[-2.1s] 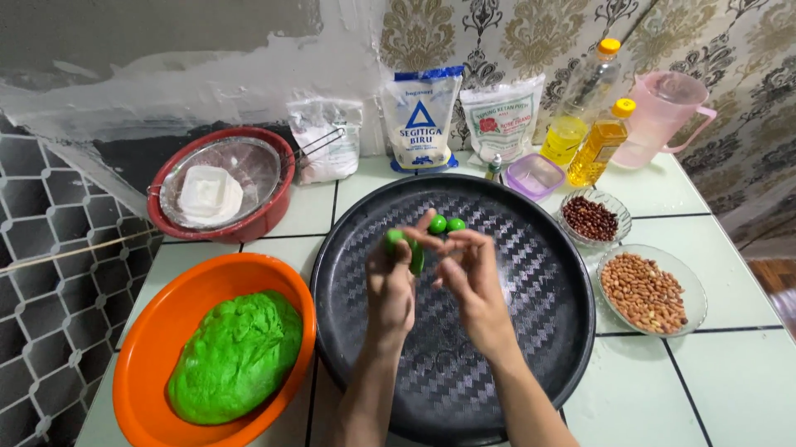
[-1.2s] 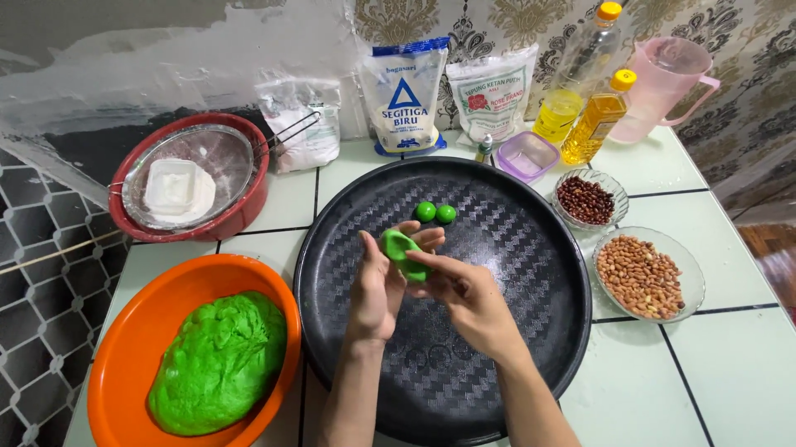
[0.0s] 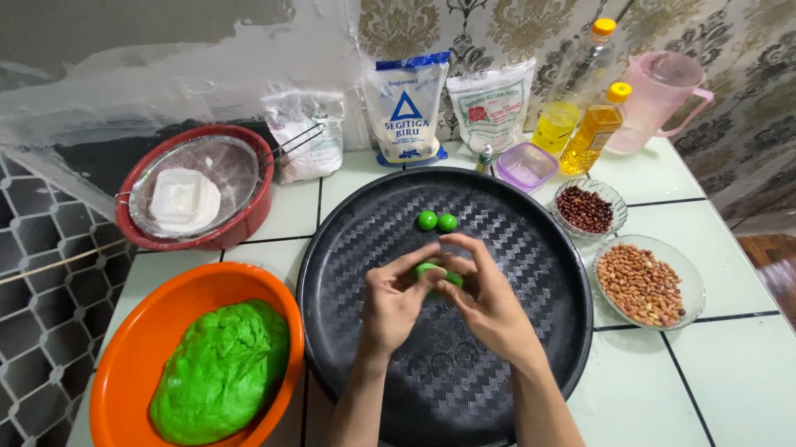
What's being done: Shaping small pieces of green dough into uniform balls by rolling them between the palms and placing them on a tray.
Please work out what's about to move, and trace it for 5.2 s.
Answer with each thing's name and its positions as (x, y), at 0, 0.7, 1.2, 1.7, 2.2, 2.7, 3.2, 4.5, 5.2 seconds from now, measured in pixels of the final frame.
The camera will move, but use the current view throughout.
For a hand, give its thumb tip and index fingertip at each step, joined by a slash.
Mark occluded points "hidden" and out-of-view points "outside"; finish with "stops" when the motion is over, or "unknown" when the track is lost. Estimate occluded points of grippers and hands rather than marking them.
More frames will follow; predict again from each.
small piece of green dough: (437, 276) (445, 258) (416, 252) (434, 266) (414, 253) (453, 276) (408, 258) (393, 273) (453, 267)
left hand: (443, 273)/(438, 238) (405, 247)/(433, 235) (413, 257)/(412, 226) (420, 261)/(426, 240) (365, 242)/(399, 220) (468, 291)/(467, 258) (411, 266)/(433, 258) (402, 260)/(367, 240) (459, 286)/(459, 247)
right hand: (441, 287)/(439, 236) (462, 260)/(484, 229) (439, 280)/(443, 230) (437, 284)/(446, 233) (431, 288)/(424, 260) (459, 257)/(464, 255) (457, 262)/(441, 262) (433, 274)/(427, 241) (456, 263)/(449, 246)

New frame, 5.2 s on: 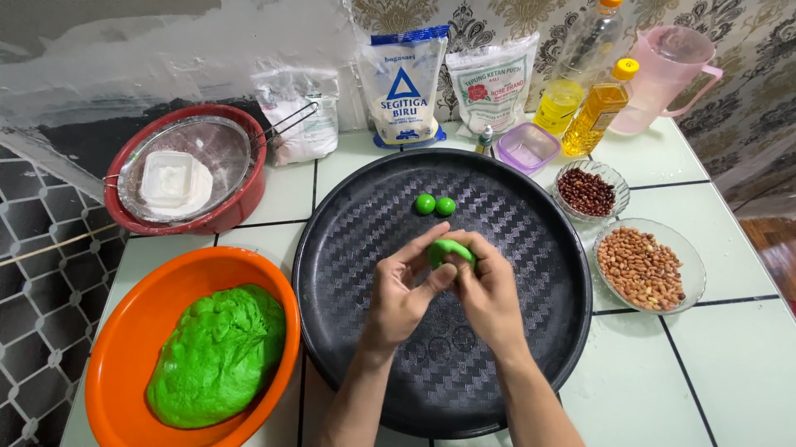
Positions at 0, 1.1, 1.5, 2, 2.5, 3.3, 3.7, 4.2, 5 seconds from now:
small piece of green dough: (449, 253) (435, 264) (442, 252) (441, 244) (402, 248) (420, 245) (448, 255) (424, 254) (488, 234)
left hand: (455, 273)/(455, 232) (438, 261)/(447, 247) (434, 251)/(445, 238) (425, 248)/(439, 217) (407, 242)/(417, 235) (361, 224)/(415, 217) (463, 274)/(459, 240) (419, 251)/(449, 240) (461, 266)/(461, 232)
right hand: (452, 249)/(445, 232) (461, 255)/(446, 224) (437, 265)/(438, 232) (460, 257)/(448, 223) (447, 263)/(451, 215) (440, 268)/(425, 237) (452, 254)/(459, 215) (432, 261)/(428, 219) (483, 232)/(502, 203)

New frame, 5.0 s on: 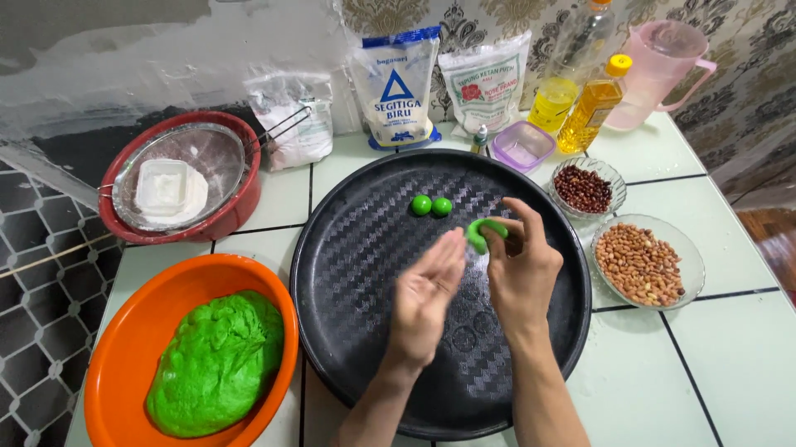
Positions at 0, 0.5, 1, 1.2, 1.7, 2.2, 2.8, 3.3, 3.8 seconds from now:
small piece of green dough: (483, 232) (454, 256) (447, 255) (421, 255) (435, 253) (413, 253) (413, 246) (434, 252) (458, 252)
left hand: (456, 266)/(456, 232) (439, 259)/(450, 229) (429, 246)/(433, 223) (399, 237)/(409, 214) (433, 255)/(438, 232) (391, 243)/(388, 228) (407, 248)/(415, 225) (440, 261)/(444, 232) (448, 266)/(453, 239)
right hand: (477, 230)/(496, 200) (446, 252)/(462, 219) (445, 250)/(446, 226) (420, 285)/(418, 230) (431, 275)/(438, 217) (439, 264)/(437, 218) (460, 256)/(454, 213) (436, 253)/(444, 212) (463, 238)/(480, 206)

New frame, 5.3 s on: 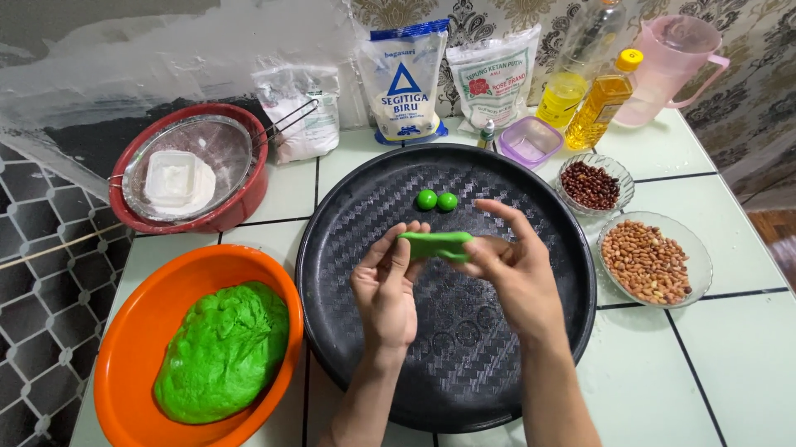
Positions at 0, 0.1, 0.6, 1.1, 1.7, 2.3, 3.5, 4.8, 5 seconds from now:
small piece of green dough: (437, 246) (436, 238) (403, 252) (440, 256) (443, 244) (444, 253) (420, 258) (386, 251) (393, 250)
left hand: (406, 247)/(406, 228) (408, 251)/(410, 220) (396, 249)/(395, 232) (433, 258)/(433, 235) (458, 273)/(443, 233) (443, 253)/(448, 237) (424, 257)/(422, 239) (369, 234)/(397, 237) (391, 234)/(399, 221)
right hand: (467, 248)/(481, 201) (476, 244)/(479, 200) (437, 271)/(443, 217) (444, 275)/(459, 208) (511, 244)/(473, 207) (435, 268)/(441, 214) (434, 273)/(454, 204) (458, 254)/(451, 213) (457, 255)/(449, 215)

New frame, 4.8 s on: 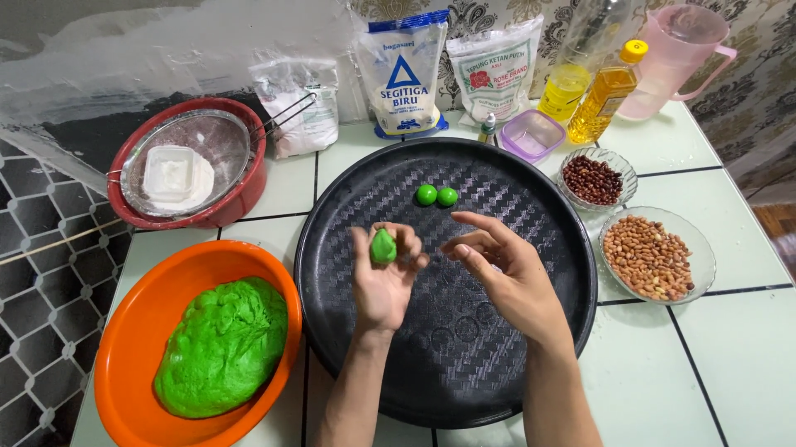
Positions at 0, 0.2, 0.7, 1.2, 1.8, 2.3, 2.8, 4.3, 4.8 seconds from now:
small piece of green dough: (383, 247) (390, 246) (386, 265) (440, 270) (416, 316) (460, 339) (451, 353) (443, 329) (443, 331)
left hand: (366, 230)/(394, 232) (388, 229)/(397, 217) (369, 231)/(383, 235) (361, 250)/(381, 204) (384, 263)/(397, 205) (452, 318)/(429, 200) (420, 333)/(415, 214) (430, 405)/(444, 260) (419, 378)/(441, 271)
right hand: (456, 250)/(448, 209) (455, 251)/(447, 211) (444, 244)/(434, 216) (414, 266)/(403, 243) (430, 287)/(411, 233) (499, 324)/(465, 256) (483, 357)/(464, 265) (444, 229)/(472, 201) (498, 289)/(512, 190)

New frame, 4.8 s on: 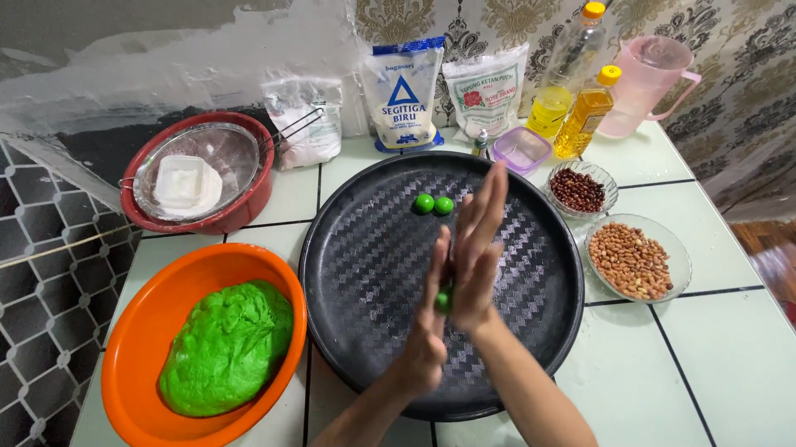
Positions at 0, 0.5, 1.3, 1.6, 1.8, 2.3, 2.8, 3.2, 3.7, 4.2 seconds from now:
small piece of green dough: (443, 299) (452, 274) (400, 230) (405, 230) (419, 237) (362, 238) (378, 242) (379, 255) (436, 251) (454, 257)
left hand: (423, 336)/(441, 248) (447, 292)/(462, 226) (361, 212)/(393, 207) (362, 214)/(404, 198) (439, 250)/(433, 209) (339, 235)/(374, 249) (377, 232)/(378, 226) (381, 236)/(370, 214) (372, 242)/(387, 213) (351, 236)/(390, 220)
right hand: (490, 262)/(500, 181) (521, 251)/(549, 174) (421, 247)/(435, 201) (423, 261)/(423, 207) (426, 247)/(432, 206) (451, 227)/(434, 213) (445, 232)/(422, 221) (423, 250)/(413, 223) (438, 267)/(422, 231) (449, 236)/(469, 195)

